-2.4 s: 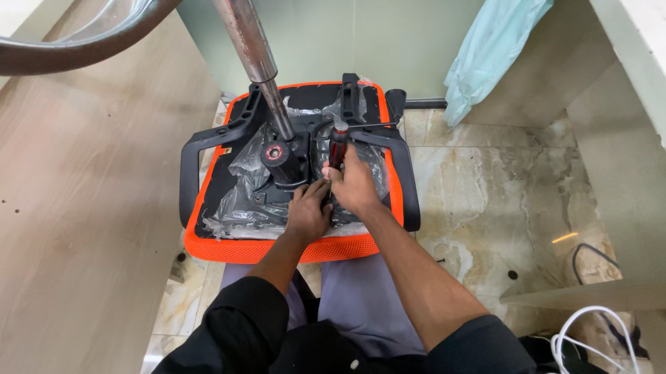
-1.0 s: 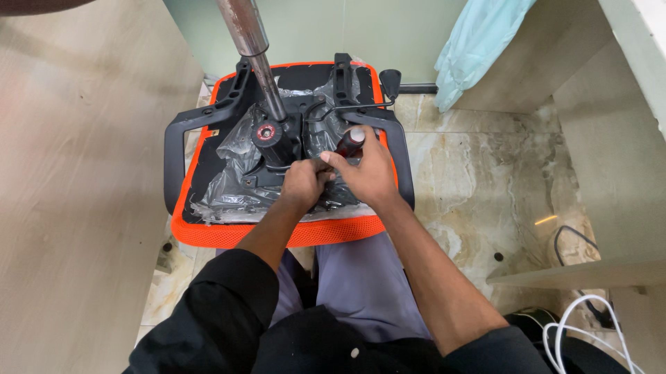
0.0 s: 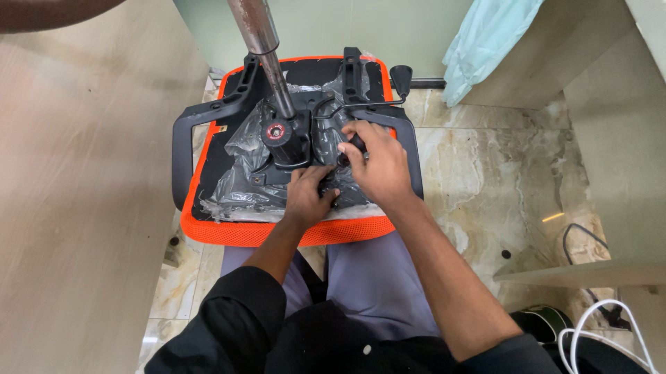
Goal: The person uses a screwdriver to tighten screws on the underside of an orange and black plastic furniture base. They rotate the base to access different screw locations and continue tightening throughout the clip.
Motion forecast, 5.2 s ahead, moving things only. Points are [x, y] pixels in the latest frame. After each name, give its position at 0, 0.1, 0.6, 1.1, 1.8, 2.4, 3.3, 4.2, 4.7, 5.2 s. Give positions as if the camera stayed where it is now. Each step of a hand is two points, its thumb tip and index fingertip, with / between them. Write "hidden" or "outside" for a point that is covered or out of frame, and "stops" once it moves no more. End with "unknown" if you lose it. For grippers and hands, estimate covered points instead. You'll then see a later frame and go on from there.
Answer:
red and black screwdriver: [352, 149] [354, 150] [345, 136] [342, 142] [346, 146] [349, 144] [337, 132] [337, 136] [333, 144] [333, 142]
left hand: [338, 193]/[334, 166] [339, 195]/[335, 165] [337, 197]/[330, 162] [336, 195]/[328, 164] [337, 197]/[330, 168] [337, 201]/[328, 170] [336, 209]/[325, 173] [338, 238]/[352, 205] [330, 236]/[342, 210] [324, 249]/[338, 229]
right hand: [345, 147]/[349, 132] [344, 142]/[354, 135] [334, 142]/[345, 119] [333, 148]/[335, 117] [334, 145]/[341, 128] [337, 143]/[354, 125] [324, 141]/[338, 109] [324, 144]/[337, 109] [318, 152]/[330, 119] [318, 153]/[330, 118]

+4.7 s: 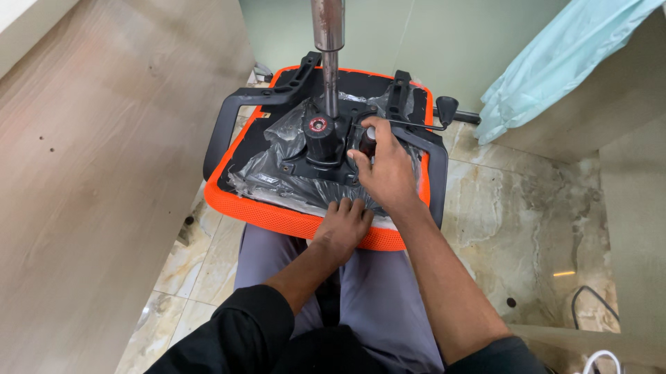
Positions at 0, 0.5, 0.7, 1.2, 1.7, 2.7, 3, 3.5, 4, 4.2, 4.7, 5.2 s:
orange and black office chair: [332, 143] [332, 155] [332, 160] [331, 153] [325, 146] stops
left hand: [346, 237]/[362, 214] [339, 248]/[356, 231] [325, 262]/[341, 247] [349, 207]/[336, 204] [346, 187]/[342, 179] [347, 188]/[347, 183] [346, 189]/[346, 182] [348, 188]/[347, 182] [350, 190]/[346, 171] [346, 187]/[346, 176] [345, 186]/[346, 181] [343, 185]/[346, 183]
right hand: [351, 154]/[368, 124] [350, 155]/[368, 123] [357, 151]/[379, 122] [357, 147]/[378, 121] [357, 145]/[375, 115] [360, 149]/[380, 128] [357, 144]/[374, 125] [349, 152]/[365, 123] [360, 149]/[377, 120] [358, 151]/[368, 111] [352, 152]/[364, 134] [353, 157]/[370, 138]

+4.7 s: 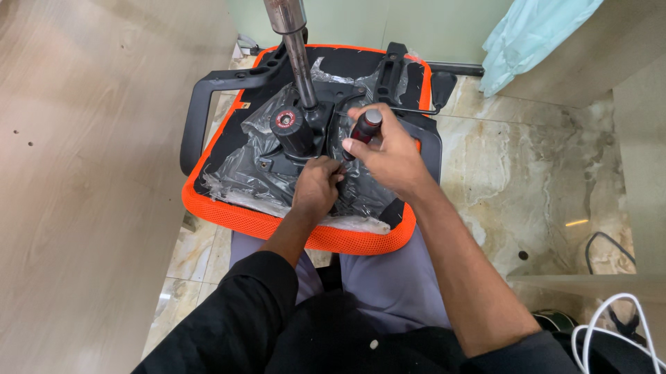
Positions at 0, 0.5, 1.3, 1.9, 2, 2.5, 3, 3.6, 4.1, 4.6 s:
red and black screwdriver: [361, 133] [366, 132] [366, 137] [372, 135] [374, 133] [386, 132] [395, 141] [380, 127] [371, 125] [367, 129]
right hand: [344, 143]/[357, 120] [346, 146]/[365, 123] [356, 161]/[354, 136] [350, 154]/[354, 138] [346, 152]/[356, 137] [358, 148]/[366, 138] [362, 150]/[375, 144] [355, 148]/[374, 130] [356, 147]/[359, 128] [339, 146]/[351, 145]

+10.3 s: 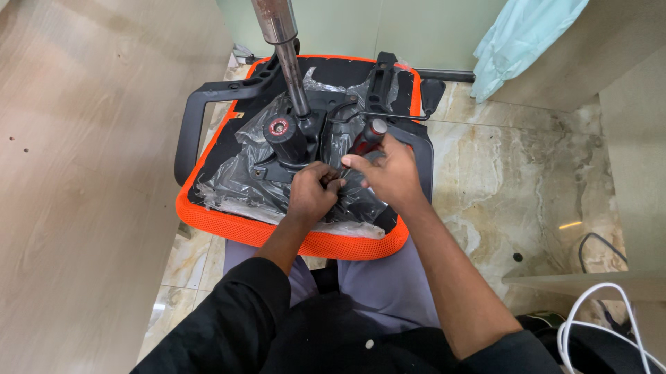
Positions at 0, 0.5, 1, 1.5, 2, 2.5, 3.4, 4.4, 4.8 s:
red and black screwdriver: [363, 144] [364, 145] [363, 146] [364, 145] [361, 149] [358, 145] [365, 150] [366, 150] [347, 149]
right hand: [347, 161]/[355, 147] [349, 162]/[360, 139] [349, 160]/[357, 140] [359, 160]/[366, 138] [352, 163]/[357, 139] [350, 164]/[354, 133] [345, 163]/[356, 141] [341, 160]/[353, 154] [333, 167]/[343, 147]

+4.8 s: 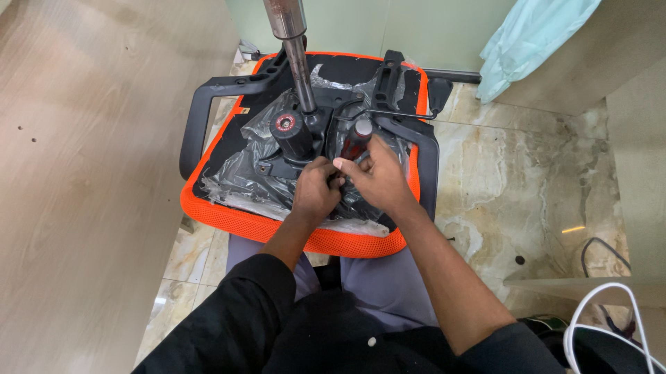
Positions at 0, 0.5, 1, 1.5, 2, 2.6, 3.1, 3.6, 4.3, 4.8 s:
red and black screwdriver: [353, 145] [364, 142] [363, 142] [368, 143] [369, 148] [372, 144] [369, 149] [366, 146] [368, 146] [361, 144]
right hand: [339, 163]/[349, 143] [348, 157]/[354, 143] [349, 158]/[357, 142] [352, 157]/[360, 143] [355, 161]/[362, 128] [360, 157]/[363, 136] [357, 160]/[358, 137] [356, 161]/[356, 135] [346, 153]/[358, 144] [343, 162]/[352, 146]

